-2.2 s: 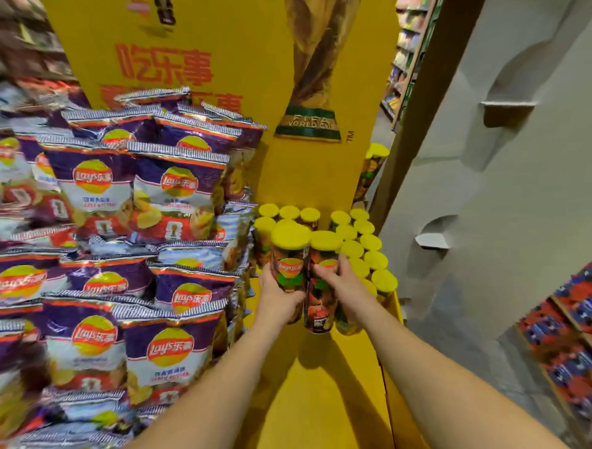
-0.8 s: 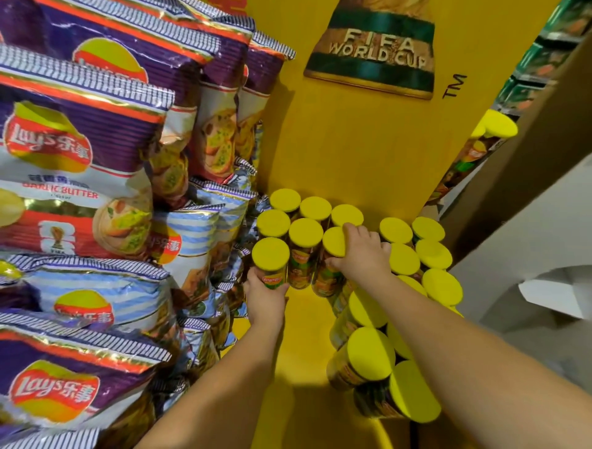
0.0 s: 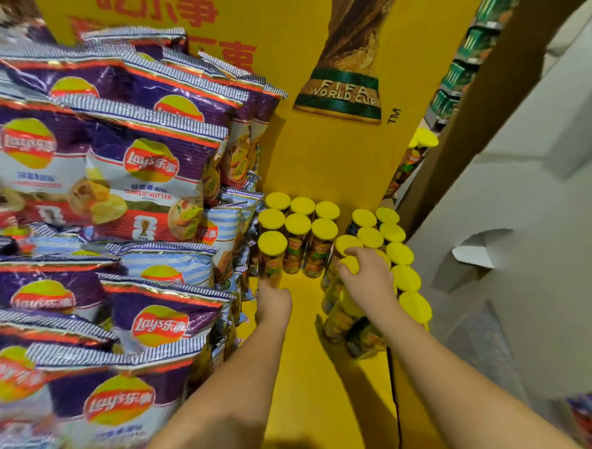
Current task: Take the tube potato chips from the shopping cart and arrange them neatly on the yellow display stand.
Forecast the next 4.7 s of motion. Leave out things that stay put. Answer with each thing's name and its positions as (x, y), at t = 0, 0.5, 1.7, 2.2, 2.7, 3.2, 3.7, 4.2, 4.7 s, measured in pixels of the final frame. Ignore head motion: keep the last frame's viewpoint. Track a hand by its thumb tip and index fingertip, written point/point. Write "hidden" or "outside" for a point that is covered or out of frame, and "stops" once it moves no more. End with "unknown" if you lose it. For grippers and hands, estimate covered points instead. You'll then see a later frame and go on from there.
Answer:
Lay's chip tube with yellow lid: hidden hidden outside outside outside outside (308, 388) (286, 320) (283, 281)
Lay's chip tube with yellow lid: hidden hidden outside outside outside outside (354, 409) (317, 336) (311, 292)
left hand: (282, 290)/(270, 285) (402, 437)/(404, 442) outside outside outside outside (324, 417)/(291, 352) (301, 345)/(280, 324) (293, 304)/(275, 284)
right hand: (340, 261)/(345, 249) outside outside outside outside outside (325, 434)/(359, 405) (300, 362)/(318, 344) (297, 309)/(321, 302)

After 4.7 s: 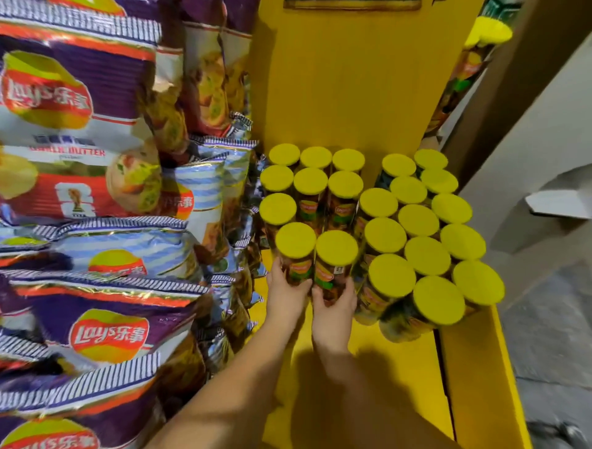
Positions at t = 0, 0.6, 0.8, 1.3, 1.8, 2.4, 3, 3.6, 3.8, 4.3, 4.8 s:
Lay's chip tube with yellow lid: (296, 255) (301, 244) (304, 237) (307, 226) (302, 231) stops
Lay's chip tube with yellow lid: (333, 265) (337, 258) (340, 246) (342, 230) stops
left hand: (311, 281)/(288, 258) (308, 276)/(289, 257) (312, 267)/(289, 250) (306, 252)/(307, 256) (309, 271)/(312, 265) outside unknown
right hand: (316, 287)/(347, 276) (319, 278)/(352, 275) (321, 267)/(355, 265) (320, 266)/(340, 257) (323, 283)/(335, 267) outside unknown

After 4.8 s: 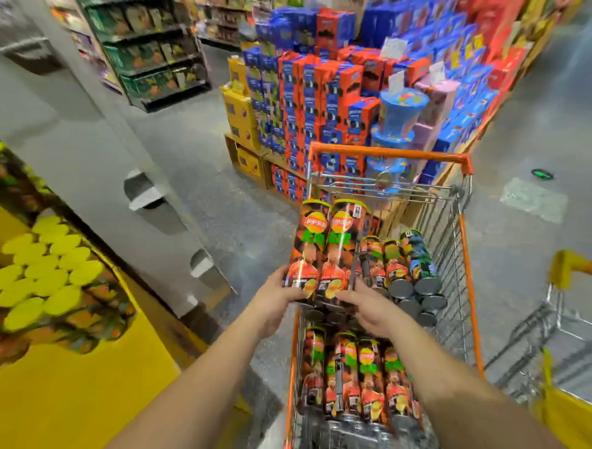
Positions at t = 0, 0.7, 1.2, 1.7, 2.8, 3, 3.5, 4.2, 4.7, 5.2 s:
Lay's chip tube with yellow lid: (308, 250) (6, 362) outside outside outside stops
Lay's chip tube with yellow lid: (340, 253) (52, 362) (14, 385) (24, 369) outside stops
left hand: (309, 299)/(305, 275) outside outside outside outside outside (74, 397)/(71, 395) (342, 353)/(343, 357) (355, 378)/(339, 375) (360, 386)/(342, 381)
right hand: (333, 293)/(342, 278) outside/(42, 404) outside/(17, 379) (15, 405)/(37, 372) (1, 390)/(27, 368) outside (108, 414)/(104, 416) (389, 377)/(385, 380) (395, 381)/(411, 381) (393, 395)/(407, 390)

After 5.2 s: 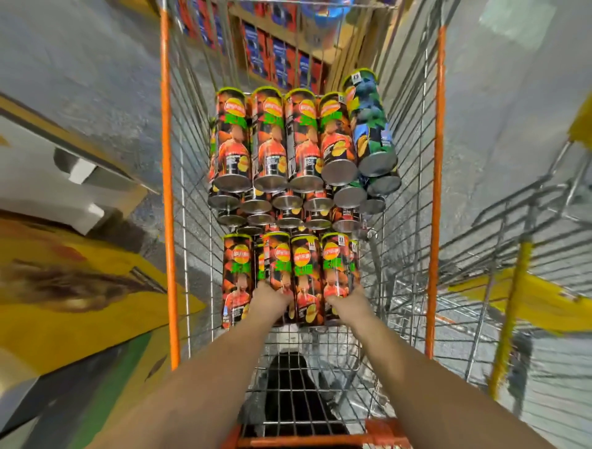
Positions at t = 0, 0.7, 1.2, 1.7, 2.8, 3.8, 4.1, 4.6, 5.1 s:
Lay's chip tube with yellow lid: (278, 273) (129, 333) outside outside outside outside outside stops
Lay's chip tube with yellow lid: (337, 275) (228, 321) outside outside outside outside stops
left hand: (292, 296)/(273, 291) (153, 409)/(136, 356) outside outside outside outside outside outside (230, 351)/(225, 369)
right hand: (330, 297)/(347, 285) (186, 412)/(249, 327) outside outside outside outside outside outside (298, 348)/(293, 347)

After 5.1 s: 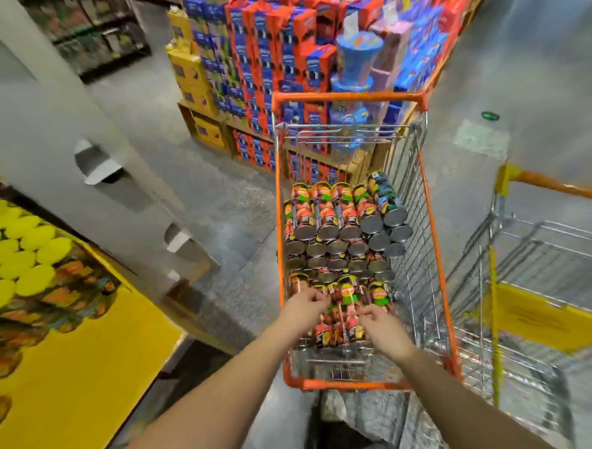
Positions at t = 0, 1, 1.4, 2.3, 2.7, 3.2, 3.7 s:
Lay's chip tube with yellow lid: (299, 287) (314, 300) (329, 283) outside outside outside outside
Lay's chip tube with yellow lid: (352, 308) (353, 303) (359, 289) (26, 365) outside (4, 362) (8, 345)
left hand: (326, 301)/(324, 308) (325, 316)/(315, 321) (345, 300)/(333, 302) (24, 421)/outside outside (7, 396)/outside (23, 378)/outside
right hand: (361, 315)/(357, 316) (349, 319)/(361, 315) (353, 303)/(365, 301) (56, 415)/(75, 349) outside (34, 390)/(42, 359) (29, 374)/(44, 339)

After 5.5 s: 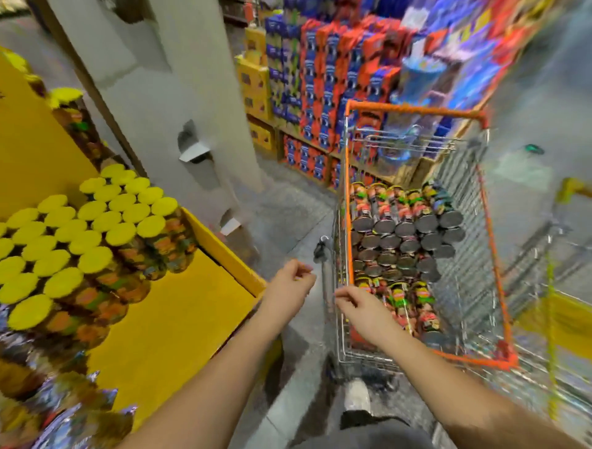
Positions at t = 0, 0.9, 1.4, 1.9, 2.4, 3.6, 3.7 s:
Lay's chip tube with yellow lid: hidden (372, 294) (372, 294) (377, 296) (388, 264) (130, 288) (123, 297)
Lay's chip tube with yellow lid: (426, 312) (426, 312) (426, 314) (424, 309) (420, 282) (177, 265) (169, 275)
left hand: (312, 274)/(312, 271) (383, 312)/(376, 320) (384, 325)/(380, 332) (398, 303)/(392, 319) (403, 279)/(400, 288) (155, 318)/(119, 308) (150, 321)/(113, 313)
right hand: (337, 302)/(330, 299) (419, 304)/(432, 322) (430, 330)/(443, 314) (421, 314)/(436, 318) (416, 285)/(419, 295) (165, 313)/(160, 281) (157, 319)/(153, 289)

